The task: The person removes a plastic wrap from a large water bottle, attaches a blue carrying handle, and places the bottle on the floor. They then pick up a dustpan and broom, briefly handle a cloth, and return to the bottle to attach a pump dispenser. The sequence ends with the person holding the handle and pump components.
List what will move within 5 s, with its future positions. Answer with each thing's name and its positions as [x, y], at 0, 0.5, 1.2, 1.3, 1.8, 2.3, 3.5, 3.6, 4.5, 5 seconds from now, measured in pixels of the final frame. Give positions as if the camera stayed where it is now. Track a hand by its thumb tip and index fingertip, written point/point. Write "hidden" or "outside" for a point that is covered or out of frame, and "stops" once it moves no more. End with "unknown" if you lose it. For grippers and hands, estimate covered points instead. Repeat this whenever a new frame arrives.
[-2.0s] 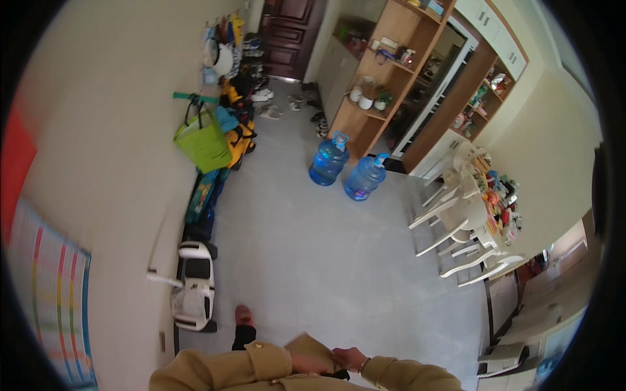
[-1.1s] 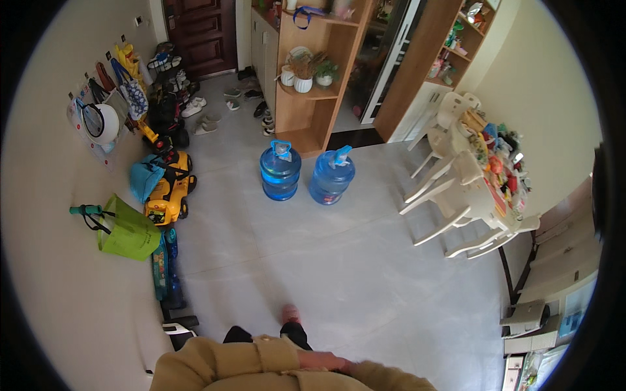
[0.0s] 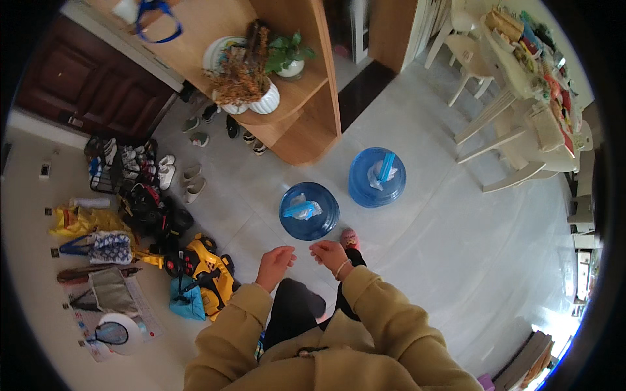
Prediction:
large dark blue water bottle: [309, 210] [309, 211] [309, 211] [309, 211] [312, 210] [314, 207] [299, 163] [299, 159] [299, 140] [300, 137]
blue plastic carrying handle: [300, 208] [305, 210] [298, 220] [299, 222] [297, 216] [302, 212] [282, 160] [283, 157] [278, 131] [280, 125]
left hand: [288, 251]/[292, 250] [291, 216]/[294, 211] [288, 220]/[287, 216] [287, 220]/[287, 217] [286, 220]/[291, 213] [293, 222]/[296, 219] [280, 165]/[277, 165] [280, 162]/[276, 162] [278, 135]/[273, 124] [267, 130]/[266, 126]
right hand: [312, 247]/[309, 250] [295, 212]/[296, 215] [292, 227]/[295, 230] [294, 231]/[298, 234] [297, 221]/[294, 227] [295, 219]/[295, 220] [288, 166]/[278, 160] [288, 162]/[278, 156] [286, 134]/[272, 133] [279, 126]/[274, 134]

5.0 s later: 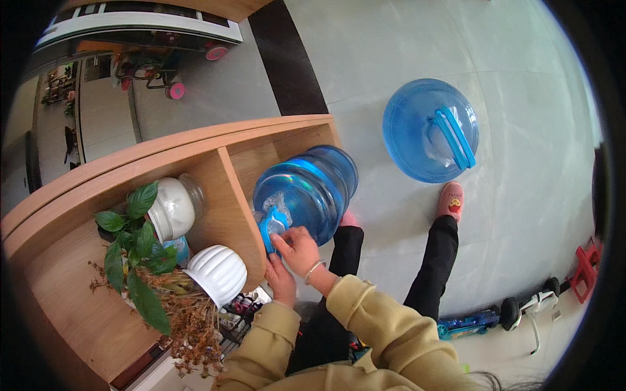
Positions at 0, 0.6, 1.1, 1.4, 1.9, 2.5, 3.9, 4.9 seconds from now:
blue plastic carrying handle: [273, 228] [287, 221] [271, 222] [270, 243] [273, 239] [281, 239] [464, 150] [487, 154]
left hand: [272, 253]/[266, 242] [258, 255]/[251, 247] [254, 247]/[259, 238] [248, 250]/[253, 240] [250, 265]/[256, 250] [246, 248]/[251, 236] [417, 152]/[388, 125] [350, 136]/[397, 121]
right hand: [274, 236]/[281, 241] [299, 219]/[302, 222] [273, 224]/[271, 234] [268, 260]/[267, 268] [269, 244]/[272, 219] [288, 230]/[281, 222] [514, 156]/[489, 142] [457, 243]/[453, 234]

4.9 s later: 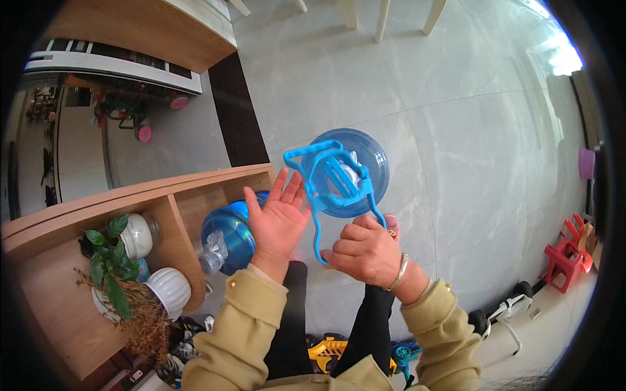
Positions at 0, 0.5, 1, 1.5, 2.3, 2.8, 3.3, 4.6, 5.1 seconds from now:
blue plastic carrying handle: [333, 191] [340, 180] stops
clear plastic wrap: [214, 249] [214, 249] [214, 249] [214, 249] [214, 249] [214, 249] [214, 249] [214, 248] [214, 272]
left hand: [251, 187]/[287, 173] [301, 198]/[304, 196] [324, 210]/[329, 208] [325, 206]/[328, 200] [322, 205]/[322, 198] [319, 201]/[315, 195] [235, 256]/[229, 250] [220, 263]/[201, 255] [213, 297]/[220, 286]
right hand: [337, 262]/[328, 254] [394, 201]/[389, 197] [377, 193]/[366, 182] [373, 194]/[362, 179] [372, 201]/[365, 185] [373, 204]/[370, 177] [293, 248]/[290, 242] [224, 253]/[221, 254] [219, 291]/[215, 294]

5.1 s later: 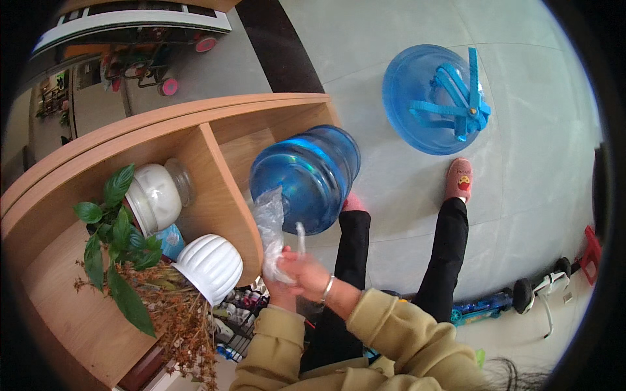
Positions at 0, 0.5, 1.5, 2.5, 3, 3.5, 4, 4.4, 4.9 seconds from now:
large dark blue water bottle: [304, 180] [304, 181] [283, 169] [276, 164] [295, 160] stops
clear plastic wrap: [273, 233] [375, 217] [326, 116] [308, 122] [305, 161] [458, 166] hidden hidden hidden
left hand: [268, 262]/[276, 247] [281, 217]/[261, 211] [269, 191]/[252, 195] [226, 204]/[214, 207] [267, 209]/[240, 209] [467, 219]/[419, 176] [537, 109]/[512, 73] [521, 177]/[522, 164] unknown
right hand: [279, 258]/[274, 262] [386, 223]/[388, 221] [308, 165]/[317, 130] [280, 183]/[283, 140] [293, 202]/[290, 185] [459, 191]/[425, 158] unknown

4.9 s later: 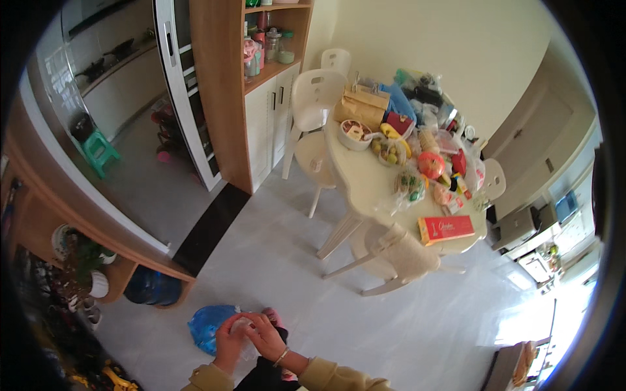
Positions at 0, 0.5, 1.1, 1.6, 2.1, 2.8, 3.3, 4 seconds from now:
clear plastic wrap: [242, 332] [266, 249] [263, 253] [196, 290] [157, 317] [128, 287] [127, 283] [151, 332]
paper cup: [314, 165] [314, 165] [267, 209] [213, 260] [140, 285] [120, 275] [120, 272] [127, 268]
left hand: [247, 325]/[245, 316] [257, 245]/[256, 238] [256, 253]/[254, 249] [195, 295]/[186, 291] [165, 316]/[153, 310] [128, 275]/[121, 280] [132, 275]/[121, 274] [155, 332]/[146, 330]
right hand: [247, 329]/[246, 314] [293, 214]/[300, 202] [326, 171]/[325, 165] [228, 262]/[218, 249] [146, 289]/[137, 275] [126, 285]/[117, 276] [120, 279]/[113, 270] [143, 270]/[140, 261]

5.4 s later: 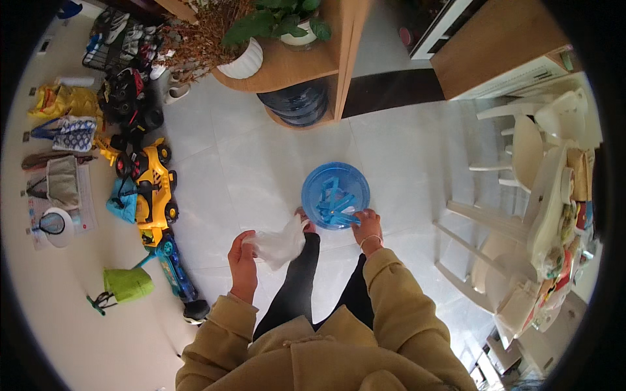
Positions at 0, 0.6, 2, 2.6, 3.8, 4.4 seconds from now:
blue plastic carrying handle: [337, 210] [313, 248] [464, 276] [457, 276] [387, 282] [366, 296]
clear plastic wrap: [279, 244] [261, 247] [486, 238] [457, 250] [388, 304] [370, 279]
left hand: [250, 243]/[253, 234] [258, 244]/[257, 229] [399, 270]/[434, 234] [434, 287]/[441, 252] [384, 304]/[389, 282] [340, 294]/[358, 287]
right hand: [353, 226]/[353, 214] [342, 252]/[336, 243] [462, 269]/[456, 243] [415, 291]/[430, 268] [388, 289]/[388, 276] [360, 301]/[365, 279]

